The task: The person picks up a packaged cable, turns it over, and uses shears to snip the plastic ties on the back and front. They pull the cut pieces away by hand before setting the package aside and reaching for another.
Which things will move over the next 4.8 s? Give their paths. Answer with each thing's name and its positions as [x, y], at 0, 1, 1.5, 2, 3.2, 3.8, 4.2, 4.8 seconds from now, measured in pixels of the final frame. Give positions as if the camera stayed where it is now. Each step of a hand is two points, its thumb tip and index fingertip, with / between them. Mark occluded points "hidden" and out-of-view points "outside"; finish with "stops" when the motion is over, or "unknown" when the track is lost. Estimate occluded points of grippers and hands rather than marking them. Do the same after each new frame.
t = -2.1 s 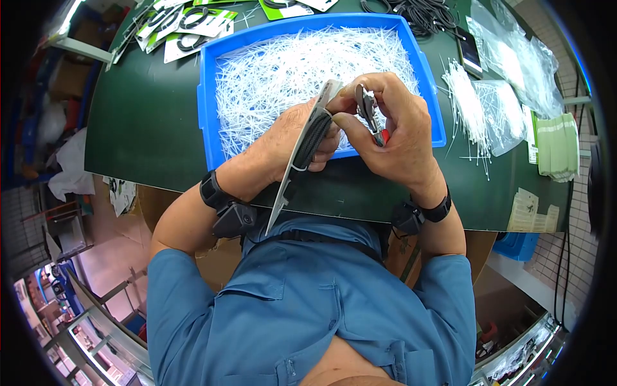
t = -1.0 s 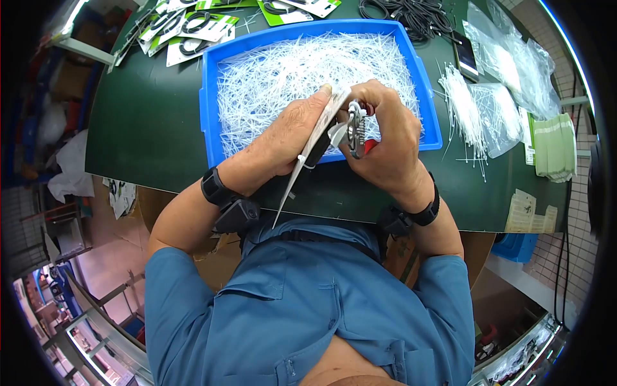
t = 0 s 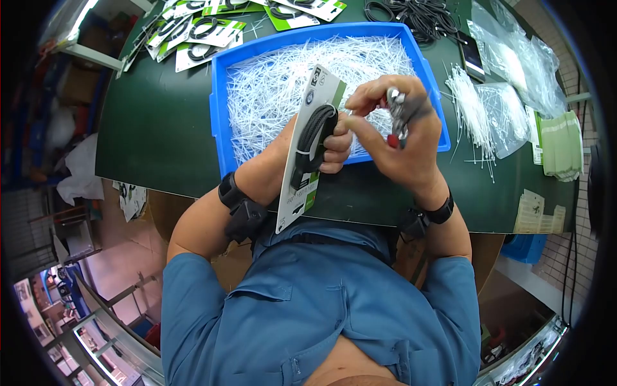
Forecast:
red-handled shears: [399, 116] [375, 127] [447, 102] [356, 93] [376, 80] [363, 87] [344, 92] [335, 96]
carded USB-C cable package: [310, 145] [323, 144] [223, 113] [170, 159] hidden hidden hidden hidden
carded USB-C cable package: [212, 31] [212, 31] [212, 31] [212, 31] [217, 30] outside [265, 73] [266, 78]
left hand: [333, 111]/[329, 132] [325, 80]/[339, 116] [222, 65]/[235, 83] [172, 111]/[185, 132] [201, 42]/[207, 22] [196, 7]/[201, 2] [249, 58]/[264, 50] [253, 70]/[266, 58]
right hand: [351, 112]/[370, 91] [332, 128]/[349, 115] [370, 161]/[390, 120] [346, 100]/[345, 81] [358, 100]/[362, 67] [360, 116]/[361, 58] [355, 123]/[352, 67] [347, 127]/[341, 73]

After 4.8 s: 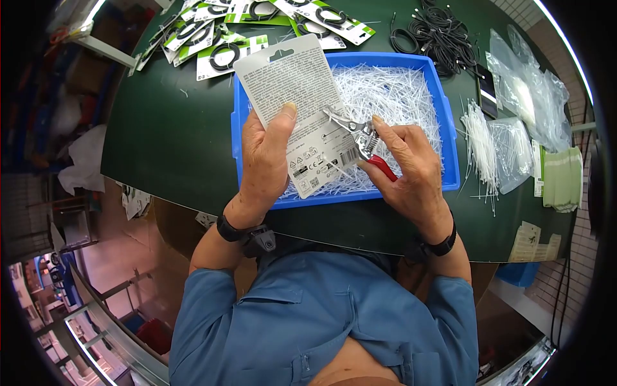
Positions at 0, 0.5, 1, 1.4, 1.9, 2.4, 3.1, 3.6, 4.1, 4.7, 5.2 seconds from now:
red-handled shears: [363, 138] [359, 145] [358, 167] [355, 182] [353, 180] [343, 176] [409, 128] [311, 192] [313, 194] [322, 196] [323, 192]
carded USB-C cable package: [299, 114] [292, 129] [299, 147] [289, 139] [289, 132] [300, 135] [295, 110] [205, 154] [210, 163] [224, 163] [227, 155]
left hand: [288, 106]/[301, 91] [287, 125]/[296, 102] [289, 132]/[297, 116] [272, 123]/[286, 108] [270, 121]/[284, 106] [285, 129]/[298, 107] [270, 103]/[283, 96] [215, 113]/[234, 127] [207, 143]/[244, 145] [231, 140]/[256, 148] [226, 134]/[259, 142]
right hand: [370, 167]/[373, 118] [366, 170]/[366, 123] [367, 190]/[365, 150] [365, 201]/[359, 158] [361, 201]/[358, 158] [353, 199]/[348, 152] [400, 159]/[413, 103] [337, 216]/[317, 167] [337, 218]/[318, 171] [350, 213]/[330, 173] [352, 210]/[332, 170]

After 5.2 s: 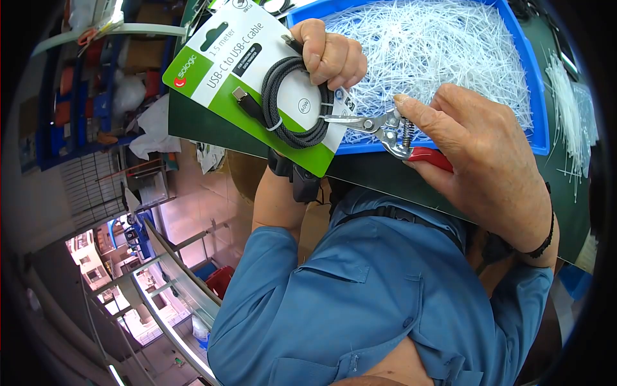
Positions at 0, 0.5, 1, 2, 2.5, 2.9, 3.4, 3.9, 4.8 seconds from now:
red-handled shears: [393, 132] [399, 111] [395, 118] [407, 90] [405, 82] [421, 80] [445, 68] [422, 63] [433, 82]
carded USB-C cable package: [262, 87] [275, 83] [270, 86] [275, 89] [325, 92] [325, 94] [326, 98] [312, 137] [294, 102]
left hand: [261, 65]/[305, 71] [292, 34]/[297, 56] [274, 42]/[292, 56] [278, 51]/[285, 61] [333, 45]/[351, 55] [337, 65]/[350, 59] [349, 60]/[355, 63] [295, 91]/[351, 90] [322, 50]/[332, 69]
right hand: [430, 160]/[402, 103] [412, 136]/[376, 60] [426, 152]/[407, 87] [426, 123]/[415, 66] [392, 122]/[406, 76] [398, 109]/[406, 71] [415, 88]/[423, 61] [389, 121]/[403, 76] [395, 114]/[406, 67]

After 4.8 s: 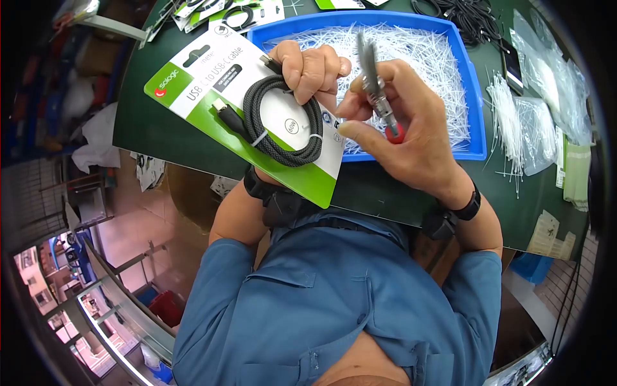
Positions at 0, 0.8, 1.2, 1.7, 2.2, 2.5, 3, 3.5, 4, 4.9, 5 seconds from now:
red-handled shears: [379, 98] [366, 94] [365, 93] [379, 83] [362, 96] [363, 94] [351, 98] [348, 101] [347, 101] [381, 69] [384, 68]
carded USB-C cable package: [253, 111] [275, 110] [278, 112] [272, 109] [272, 114] [277, 113] [275, 101] [284, 103] [285, 101] [156, 198] [156, 202]
left hand: [286, 65]/[291, 84] [296, 71]/[305, 82] [300, 75]/[310, 89] [292, 76]/[296, 84] [294, 83]/[307, 91] [301, 81]/[312, 91] [294, 67]/[300, 76] [304, 71]/[309, 78] [309, 66]/[312, 78] [140, 182]/[156, 186] [140, 190]/[156, 192]
right hand: [343, 127]/[356, 85] [347, 122]/[355, 93] [347, 121]/[351, 101] [350, 117]/[355, 95] [344, 127]/[347, 101] [345, 127]/[349, 105] [339, 126]/[350, 92] [340, 127]/[349, 87] [344, 120]/[351, 86] [391, 86]/[385, 55] [393, 84]/[387, 53]

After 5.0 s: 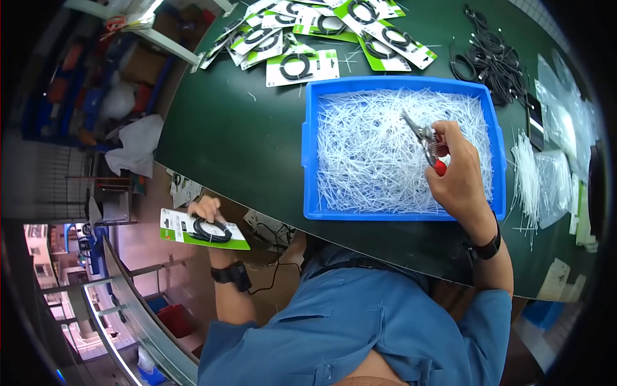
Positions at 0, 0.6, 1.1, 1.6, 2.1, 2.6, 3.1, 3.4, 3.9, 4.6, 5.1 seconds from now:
red-handled shears: [428, 144] [430, 141] [422, 143] [420, 150] [415, 166] [415, 171] [410, 180] [404, 187] [399, 198] stops
carded USB-C cable package: [302, 68] [302, 68] [311, 62] [286, 38] [350, 141] [363, 145] [364, 158] [357, 165] [341, 152] [350, 149] [369, 154]
left hand: [189, 216]/[204, 221] [196, 145]/[201, 146] [299, 78]/[303, 58] [285, 53]/[278, 40] [334, 129]/[343, 113] [354, 142]/[359, 121] [357, 149]/[360, 128] [346, 150]/[357, 135] [322, 139]/[338, 124] [337, 140]/[346, 126] [361, 152]/[370, 136]
right hand: [433, 158]/[432, 132] [419, 164]/[429, 133] [421, 177]/[428, 133] [420, 181]/[423, 131] [418, 198]/[427, 149] [416, 199]/[432, 149] [414, 207]/[427, 163] [412, 212]/[418, 171] [409, 225]/[410, 178] [409, 224]/[413, 182] [406, 225]/[414, 174]

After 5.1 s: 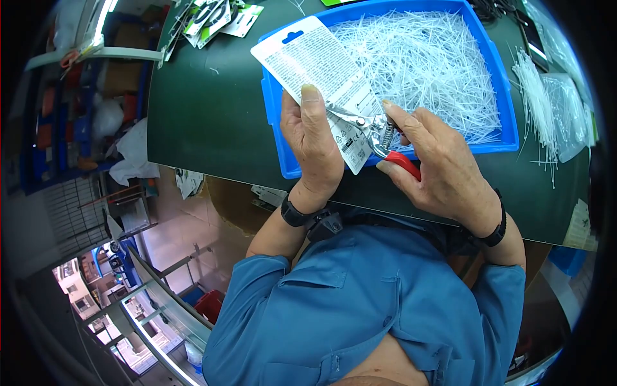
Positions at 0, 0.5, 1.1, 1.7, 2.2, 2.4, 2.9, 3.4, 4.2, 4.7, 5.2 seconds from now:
red-handled shears: [377, 133] [379, 129] [378, 133] [421, 88] [359, 157] [358, 160] [359, 162] [364, 163] [384, 131] [402, 128] [398, 132]
carded USB-C cable package: [321, 91] [327, 87] [330, 87] [294, 65] [241, 124] [240, 125] [239, 143] [240, 147] [295, 139] [300, 140] [285, 144]
left hand: [303, 90]/[319, 70] [313, 85]/[326, 66] [315, 82]/[328, 64] [259, 63]/[280, 58] [244, 62]/[264, 103] [244, 61]/[264, 109] [223, 75]/[273, 125] [222, 79]/[269, 130] [280, 78]/[318, 117] [290, 77]/[326, 117] [271, 73]/[307, 121]
right hand: [394, 167]/[388, 103] [393, 162]/[390, 98] [389, 163]/[389, 104] [420, 130]/[419, 68] [385, 184]/[365, 129] [383, 188]/[363, 133] [386, 187]/[362, 137] [391, 181]/[364, 135] [371, 160]/[376, 133] [371, 169]/[383, 145] [373, 171]/[378, 143]

